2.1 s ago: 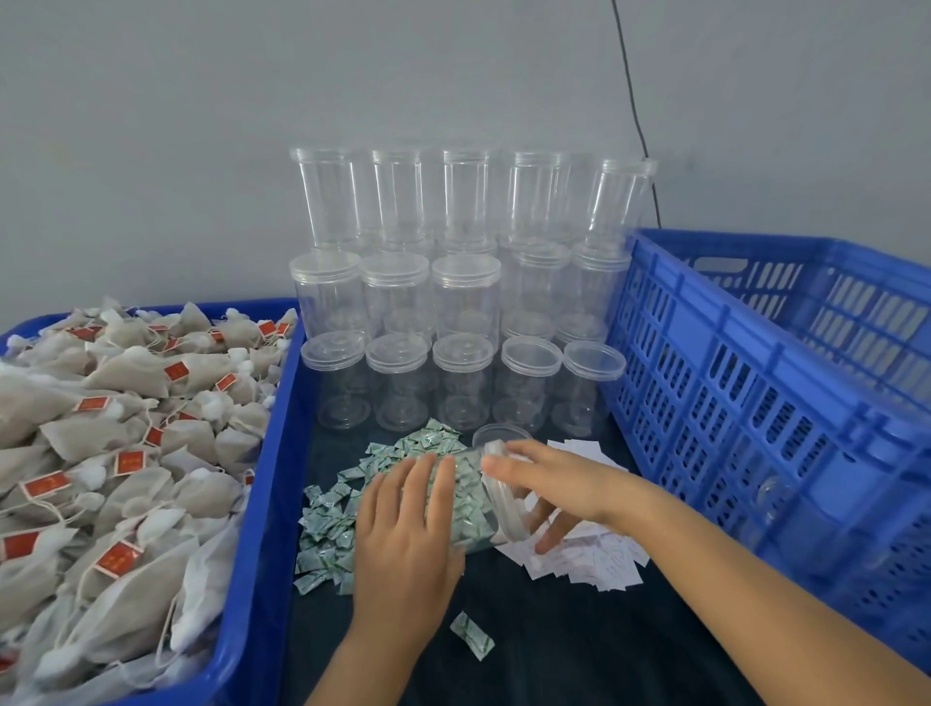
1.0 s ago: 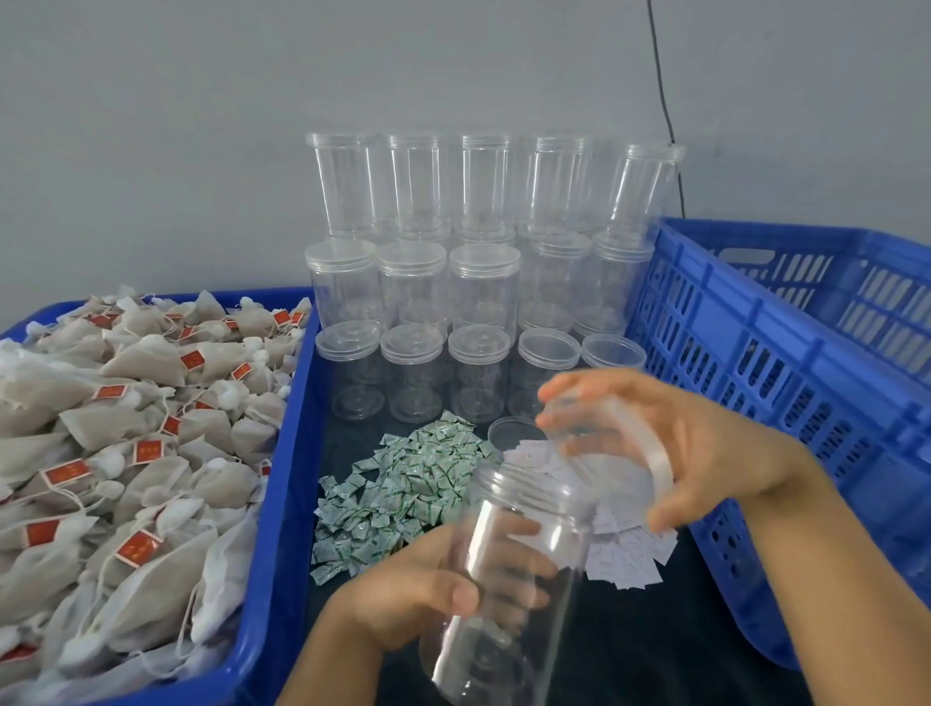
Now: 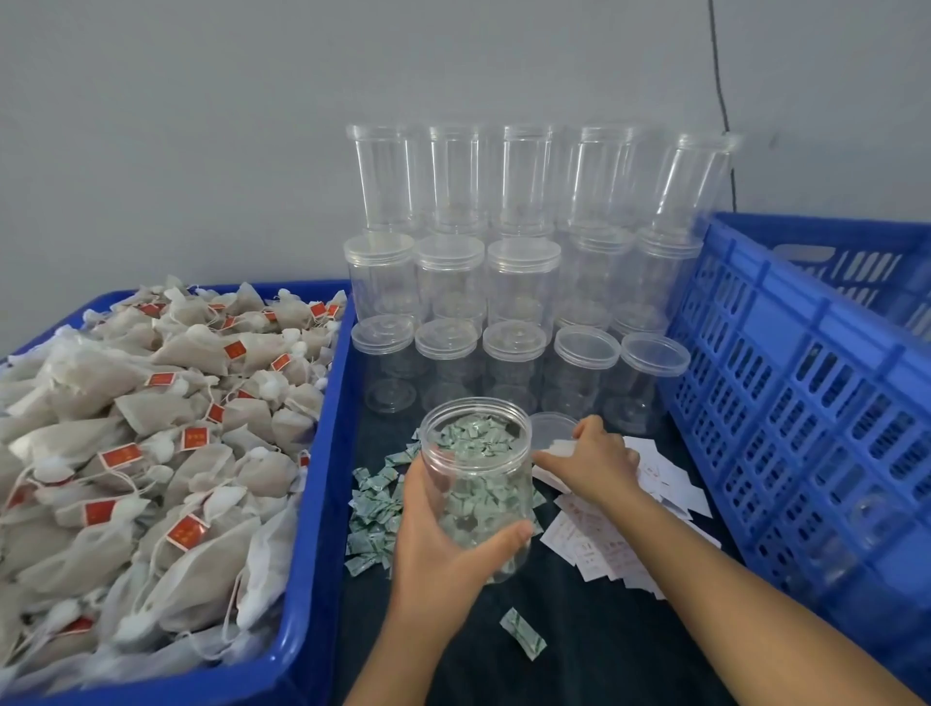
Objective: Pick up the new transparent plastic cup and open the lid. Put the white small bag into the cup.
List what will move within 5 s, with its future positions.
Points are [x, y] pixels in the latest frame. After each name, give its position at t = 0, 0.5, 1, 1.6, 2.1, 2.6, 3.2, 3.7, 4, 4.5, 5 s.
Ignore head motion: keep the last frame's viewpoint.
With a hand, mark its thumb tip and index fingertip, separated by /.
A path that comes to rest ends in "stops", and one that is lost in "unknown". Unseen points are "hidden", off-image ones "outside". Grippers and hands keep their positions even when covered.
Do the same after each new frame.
transparent plastic cup: [480, 488] [456, 466] [319, 431] [185, 435] [245, 437] [271, 440] [296, 465] [298, 458] [292, 458] [273, 453] [270, 450]
clear plastic lid: [553, 434] [516, 443] stops
white small bag with red tag: hidden hidden hidden hidden [239, 280] [209, 322] [289, 490] [297, 514] [278, 516] [270, 519] [268, 518]
left hand: [545, 542]/[462, 446] [538, 520]/[436, 430] [417, 477]/[289, 394] [287, 457]/[134, 413] [323, 486]/[195, 413] [345, 484]/[215, 411] [367, 506]/[242, 416] [367, 514]/[257, 419] [360, 502]/[252, 419] [345, 501]/[234, 428] [344, 498]/[232, 423]
right hand: [526, 447]/[576, 430] [507, 396]/[525, 406] [357, 352]/[336, 403] [287, 438]/[284, 446] [223, 265]/[240, 273] [195, 306]/[220, 302] [267, 491]/[279, 477] [273, 503]/[282, 495] [248, 451]/[267, 460] [234, 394]/[240, 379] [247, 402]/[258, 403]

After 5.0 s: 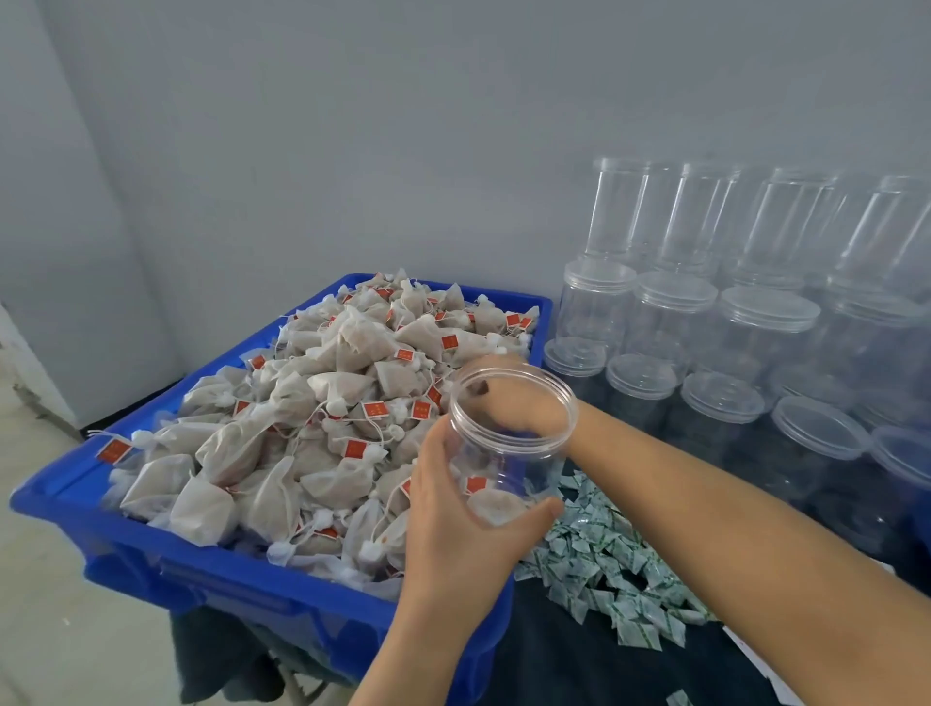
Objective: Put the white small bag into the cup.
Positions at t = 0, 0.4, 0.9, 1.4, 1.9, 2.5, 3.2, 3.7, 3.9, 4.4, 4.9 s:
white small bag with red tag: hidden [506, 283] [533, 318] [502, 464] [487, 488] [479, 476] stops
white small bag with red tag: hidden hidden hidden hidden hidden hidden hidden hidden [499, 402] [539, 274] [542, 311]
left hand: [567, 511]/[479, 410] [574, 513]/[477, 411] [580, 513]/[477, 413] [580, 514]/[495, 423] [571, 515]/[489, 417] [584, 511]/[475, 410] [571, 511]/[481, 413] [573, 510]/[484, 417] [578, 509]/[484, 415] [584, 510]/[480, 414] [589, 513]/[486, 416]
right hand: [465, 391]/[467, 393] [503, 280]/[511, 273] [532, 304]/[531, 305] [494, 436]/[487, 436] [477, 465]/[487, 470] [504, 366]/[468, 360] [484, 414]/[487, 410] [473, 404]/[488, 413] [479, 387]/[496, 395] [548, 254]/[569, 261] [528, 282]/[557, 287]

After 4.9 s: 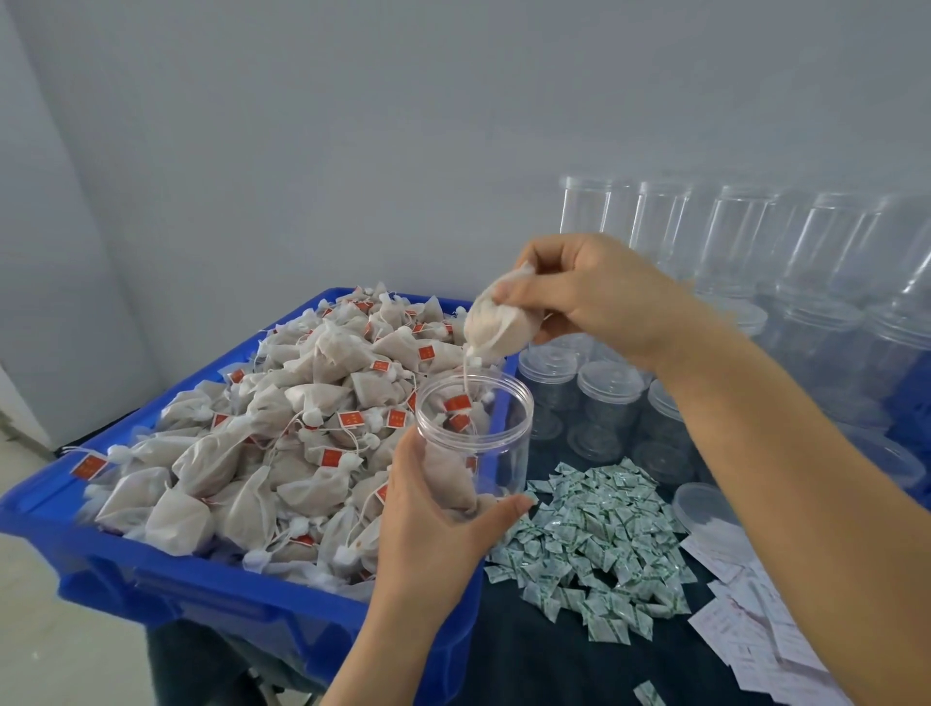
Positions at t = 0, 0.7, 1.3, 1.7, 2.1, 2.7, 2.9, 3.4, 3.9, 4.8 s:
transparent plastic cup: [474, 441] [479, 460] [495, 455] [487, 450] [479, 450] [480, 447] [480, 447] [479, 446] [479, 448] [478, 454]
white small bag with red tag: [500, 320] [492, 462] [506, 490] [499, 488] [493, 484] stops
white small bag with red tag: hidden hidden hidden hidden hidden hidden [472, 414] [485, 381] [475, 320] [478, 429]
left hand: [546, 508]/[454, 421] [539, 507]/[463, 435] [554, 527]/[465, 422] [554, 516]/[478, 458] [534, 512]/[456, 423] [537, 512]/[460, 424] [539, 510]/[462, 427] [540, 509]/[461, 424] [539, 508]/[458, 437] [539, 508]/[444, 443]
right hand: [487, 294]/[513, 299] [463, 409]/[470, 430] [486, 449]/[495, 456] [484, 381]/[459, 405] [453, 398]/[461, 398] [461, 414]/[467, 407] [458, 396]/[466, 397] [454, 368]/[478, 376] [450, 309]/[448, 270] [473, 378]/[476, 373]

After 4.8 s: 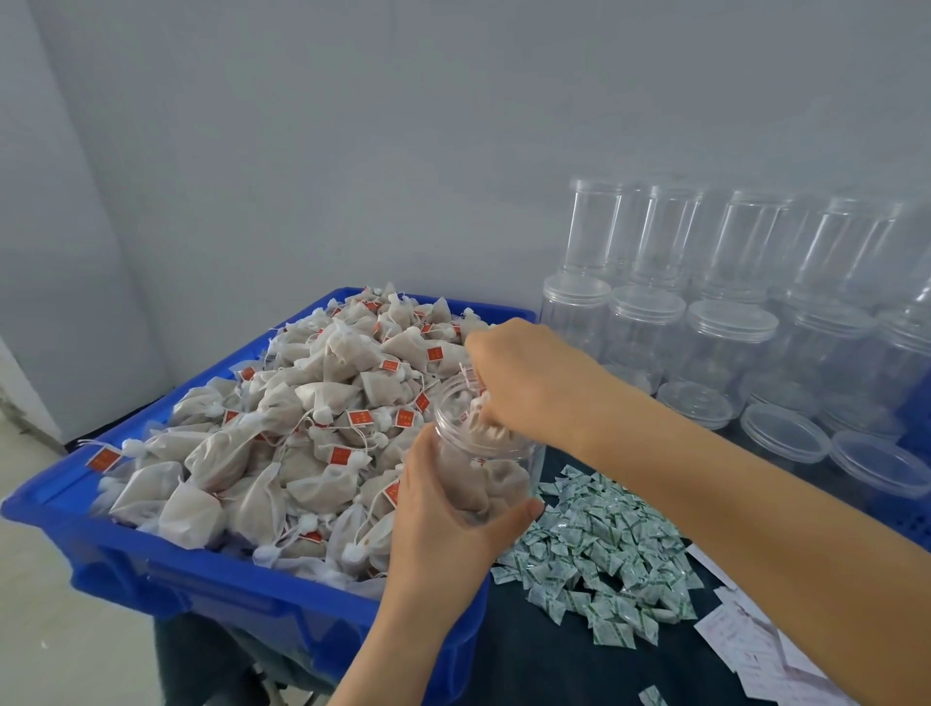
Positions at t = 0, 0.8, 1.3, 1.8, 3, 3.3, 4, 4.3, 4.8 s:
transparent plastic cup: [487, 454] [506, 464] [506, 458] [495, 450] [497, 449] [498, 450] [501, 460] stops
white small bag with red tag: [487, 429] [493, 493] [496, 484] [488, 481] [489, 483] [489, 484] [488, 487] stops
white small bag with red tag: hidden hidden hidden hidden [497, 311] [505, 379] [516, 455] [528, 480] [527, 488]
left hand: [548, 509]/[452, 443] [564, 526]/[478, 436] [567, 528]/[478, 420] [546, 514]/[481, 418] [552, 518]/[491, 436] [548, 518]/[484, 430] [550, 522]/[486, 426] [557, 527]/[486, 421] [559, 526]/[492, 434]
right hand: [482, 379]/[486, 373] [485, 489]/[490, 486] [494, 404]/[462, 426] [461, 430]/[458, 409] [496, 298]/[488, 301] [482, 367]/[495, 354] [486, 404]/[507, 407] [493, 411]/[524, 420] [490, 471]/[523, 460]

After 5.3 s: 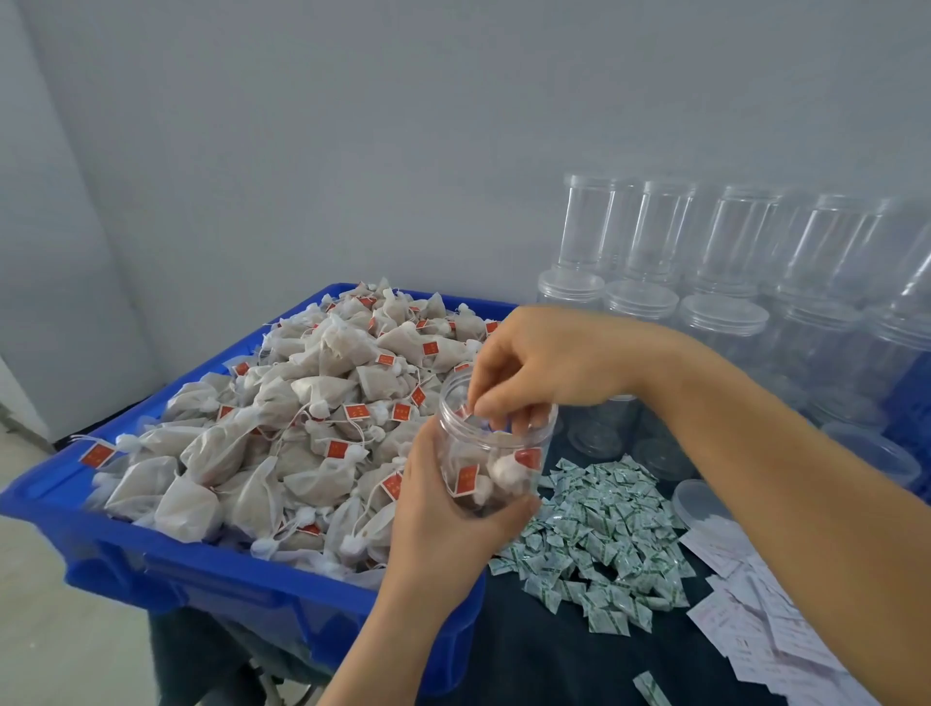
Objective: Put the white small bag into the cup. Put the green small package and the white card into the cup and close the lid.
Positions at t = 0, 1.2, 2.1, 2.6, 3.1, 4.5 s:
transparent plastic cup: [495, 444] [619, 542] [666, 578] [682, 571] [709, 591] [731, 583]
white small bag with red tag: [473, 482] [603, 584] [645, 612] [663, 609] [685, 628] [706, 618]
white small bag with red tag: [514, 469] [640, 570] [690, 613] [707, 611] [733, 635] [755, 631]
small green packet: hidden hidden [671, 579] [689, 576] [715, 597] hidden
white card: hidden hidden hidden [810, 589] [786, 586] [746, 568]
left hand: [547, 510]/[482, 430] [692, 650]/[616, 511] [724, 679]/[657, 535] [737, 672]/[669, 536] [755, 698]/[694, 549] [786, 683]/[704, 533]
right hand: [472, 410]/[473, 418] [609, 513]/[609, 515] [646, 556]/[639, 552] [812, 562]/[813, 562] [780, 597]/[811, 553] [748, 581]/[780, 616]

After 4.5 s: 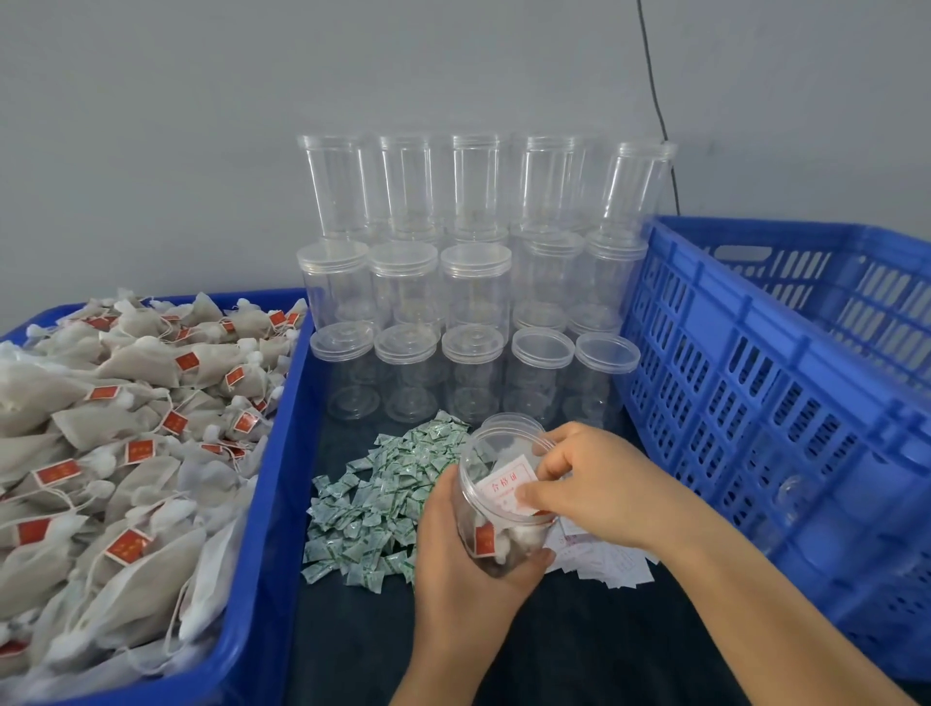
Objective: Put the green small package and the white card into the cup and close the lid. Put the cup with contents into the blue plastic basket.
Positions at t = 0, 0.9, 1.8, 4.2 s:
transparent plastic cup: [505, 502] [510, 506] [558, 512] hidden
clear plastic lid: [512, 426] [512, 426] [555, 454] hidden
white small bag with red tag: [527, 536] [535, 537] [579, 525] hidden
white card: [508, 486] [485, 522] [525, 506] hidden
left hand: [554, 567]/[478, 466] [563, 572]/[492, 471] [603, 569]/[515, 452] [624, 523]/[610, 479]
right hand: [512, 496]/[541, 515] [516, 488]/[545, 499] [522, 496]/[509, 395] [783, 377]/[787, 396]

